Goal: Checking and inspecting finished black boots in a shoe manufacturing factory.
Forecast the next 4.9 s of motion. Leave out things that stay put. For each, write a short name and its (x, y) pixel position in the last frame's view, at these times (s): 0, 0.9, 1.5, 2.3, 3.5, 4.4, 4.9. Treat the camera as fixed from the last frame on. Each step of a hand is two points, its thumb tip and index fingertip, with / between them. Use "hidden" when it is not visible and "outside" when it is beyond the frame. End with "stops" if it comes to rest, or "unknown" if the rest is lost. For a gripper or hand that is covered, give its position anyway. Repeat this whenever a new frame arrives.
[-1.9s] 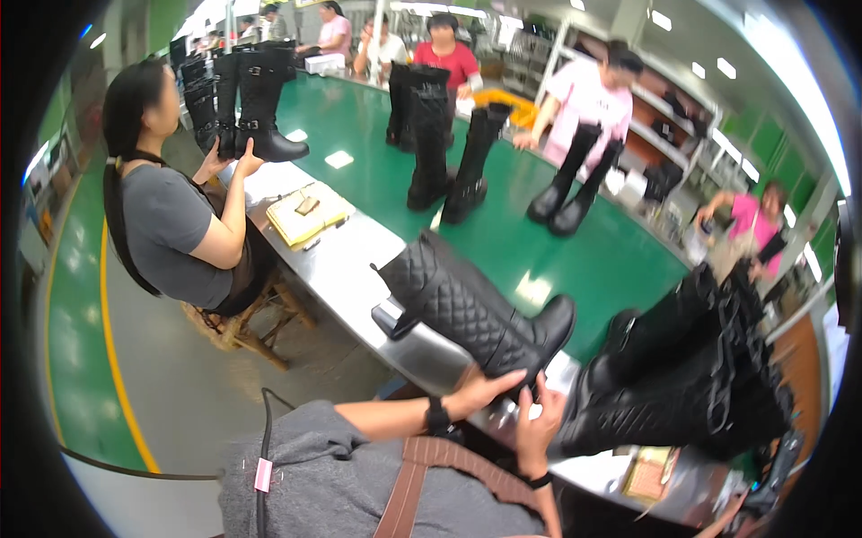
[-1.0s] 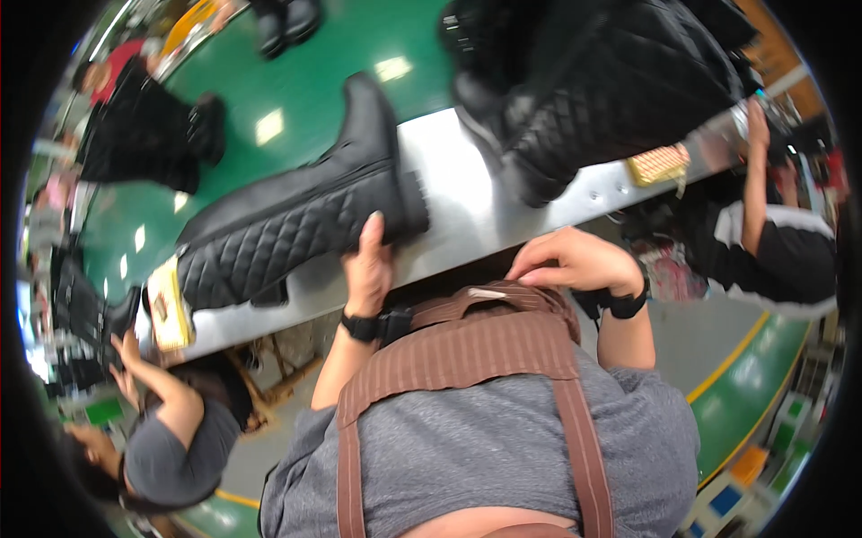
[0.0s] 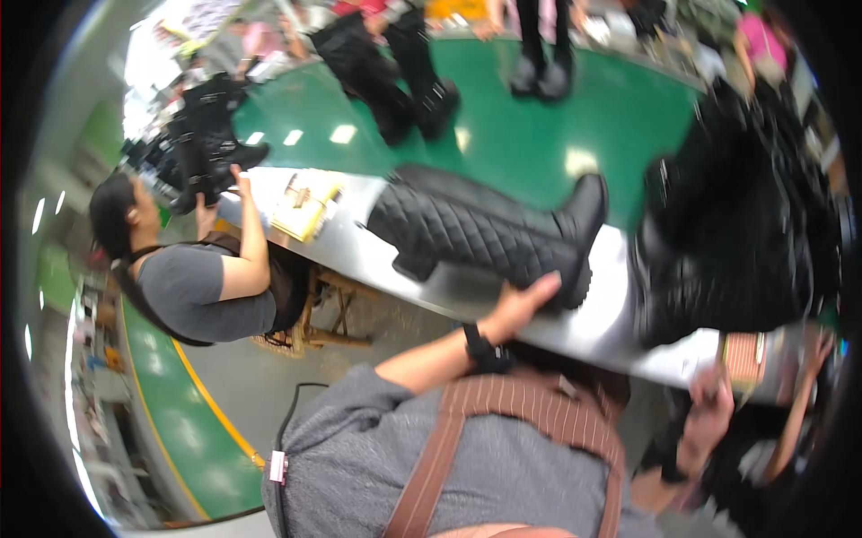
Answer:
small gray-beige rubber block: (708, 387) (587, 301) (604, 278) (585, 314) (588, 297) (598, 278) (601, 286)
right hand: (717, 386)/(709, 358) (581, 287)/(581, 289) (591, 271)/(592, 281) (574, 306)/(580, 312) (584, 288)/(582, 294) (591, 268)/(590, 277) (589, 281)/(590, 292)

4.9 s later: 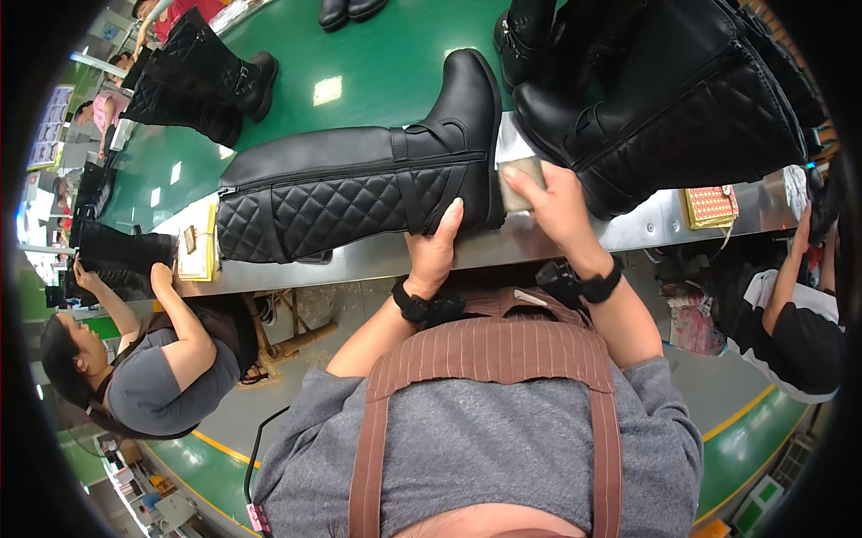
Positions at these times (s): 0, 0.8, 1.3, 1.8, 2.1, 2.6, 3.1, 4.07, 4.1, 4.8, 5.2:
black quilted tall boot: (374, 182) (375, 177) (381, 176) (379, 174) (381, 174) (383, 173) (371, 181) (412, 81) (399, 85) (282, 120) (274, 172)
black quilted tall boot: (660, 121) (660, 121) (660, 121) (660, 121) (660, 121) (660, 121) (660, 121) (629, 105) (624, 101) (393, 116) (383, 134)
small gray-beige rubber block: (520, 183) (637, 200) stops
left hand: (457, 203)/(446, 183) (431, 197)/(415, 173) (421, 196)/(405, 174) (425, 199)/(404, 173) (422, 197)/(405, 174) (454, 187)/(442, 171) (451, 196)/(433, 170) (431, 209)/(372, 157) (434, 210)/(376, 160) (486, 217)/(351, 176) (445, 185)/(347, 168)
right hand: (504, 180)/(511, 190) (644, 190)/(650, 190) (695, 155)/(692, 148) (686, 147)/(686, 141) (690, 150)/(691, 144) (743, 163)/(745, 160) (487, 167)/(492, 162) (592, 181)/(608, 149) (591, 184)/(609, 154) (474, 254)/(469, 174) (557, 279)/(642, 208)

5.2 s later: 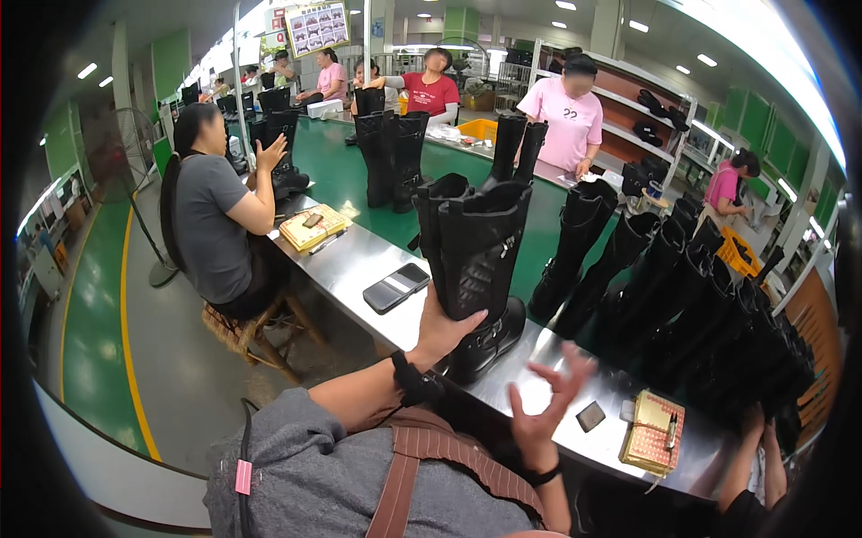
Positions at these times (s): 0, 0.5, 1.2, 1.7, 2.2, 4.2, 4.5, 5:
black quilted tall boot: (432, 235) (425, 234) (540, 149) (550, 168) (532, 158) stops
black quilted tall boot: (481, 269) (466, 268) (561, 156) (564, 178) (551, 162) stops
left hand: (486, 314)/(452, 270) (463, 279)/(450, 271) (550, 166)/(540, 160) (556, 196)/(541, 184) (548, 175)/(551, 169) (517, 304)/(531, 325) (511, 310)/(523, 328) (523, 310)/(503, 325)
right hand: (509, 388)/(575, 354) (526, 364)/(549, 332) (536, 420)/(539, 413) (535, 424)/(539, 416) (540, 405)/(542, 402) (508, 312)/(495, 317) (508, 314)/(496, 320) (517, 313)/(505, 318)

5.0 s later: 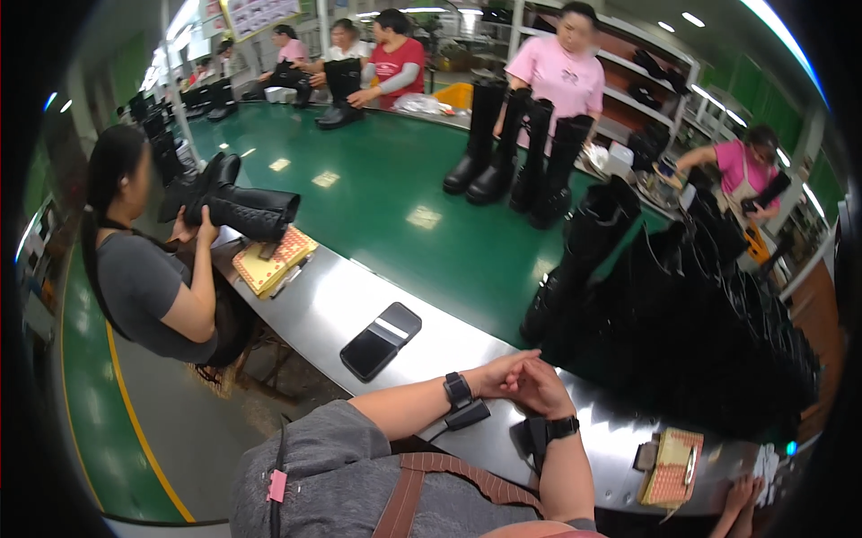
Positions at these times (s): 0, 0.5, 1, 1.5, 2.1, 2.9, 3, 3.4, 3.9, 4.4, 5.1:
black quilted tall boot: (582, 256) (582, 256) (582, 256) (590, 251) (561, 246) (475, 325) (495, 330) (532, 365) (510, 420) (505, 346) (489, 326)
black quilted tall boot: (630, 296) (630, 296) (630, 296) (624, 273) (601, 251) (664, 449) (662, 445) (666, 452) stops
left hand: (533, 350)/(512, 372) (518, 347)/(532, 365) (522, 345)/(529, 364) (609, 320)/(582, 270) (579, 279)/(558, 273) (479, 372)/(464, 343) (487, 374)/(453, 349) (457, 434)/(336, 389) (396, 504)/(416, 509) (497, 394)/(430, 354) (482, 426)/(484, 406)
right hand: (529, 361)/(515, 369) (513, 359)/(498, 369) (522, 354)/(507, 361) (588, 370)/(581, 366) (573, 381)/(582, 355) (650, 457)/(660, 444) (639, 456)/(650, 447) (592, 509)/(622, 507) (534, 376)/(538, 374) (544, 406)/(540, 404) (521, 410)/(508, 428)

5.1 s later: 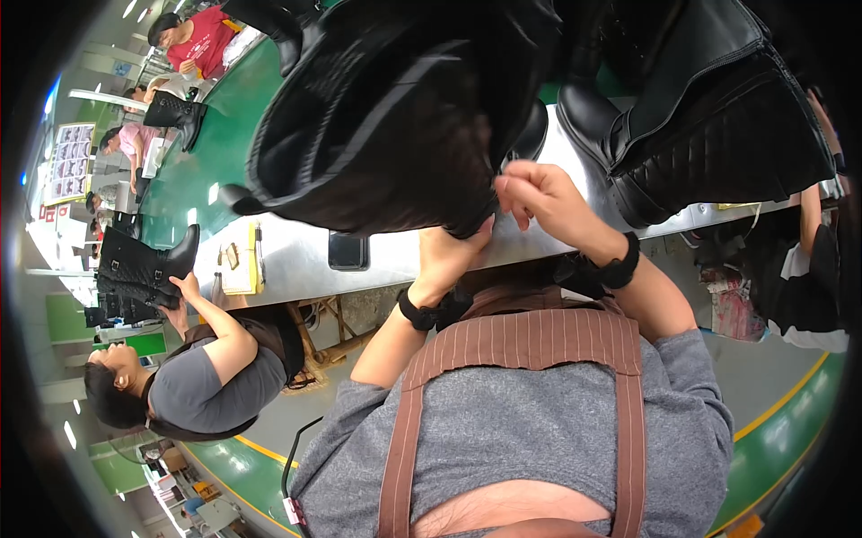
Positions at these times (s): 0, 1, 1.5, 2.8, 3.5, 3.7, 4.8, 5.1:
black quilted tall boot: (397, 128) (379, 123) (379, 123) (393, 109) (423, 90) (429, 82) (433, 83) (437, 86)
black quilted tall boot: (707, 134) (706, 128) (698, 117) (655, 117) (672, 124) (669, 117) (648, 89) (645, 91)
left hand: (490, 222)/(478, 201) (482, 225)/(431, 213) (606, 181)/(600, 194) (482, 197)/(463, 173) (498, 223)/(462, 168) (495, 212)/(471, 171) (497, 202)/(457, 151) (499, 202)/(460, 150)
right hand: (498, 178)/(504, 207) (640, 213)/(656, 183) (624, 204)/(628, 180) (587, 212)/(594, 170) (591, 214)/(601, 180) (590, 210)/(603, 177) (593, 195)/(606, 159) (594, 198)/(614, 156)

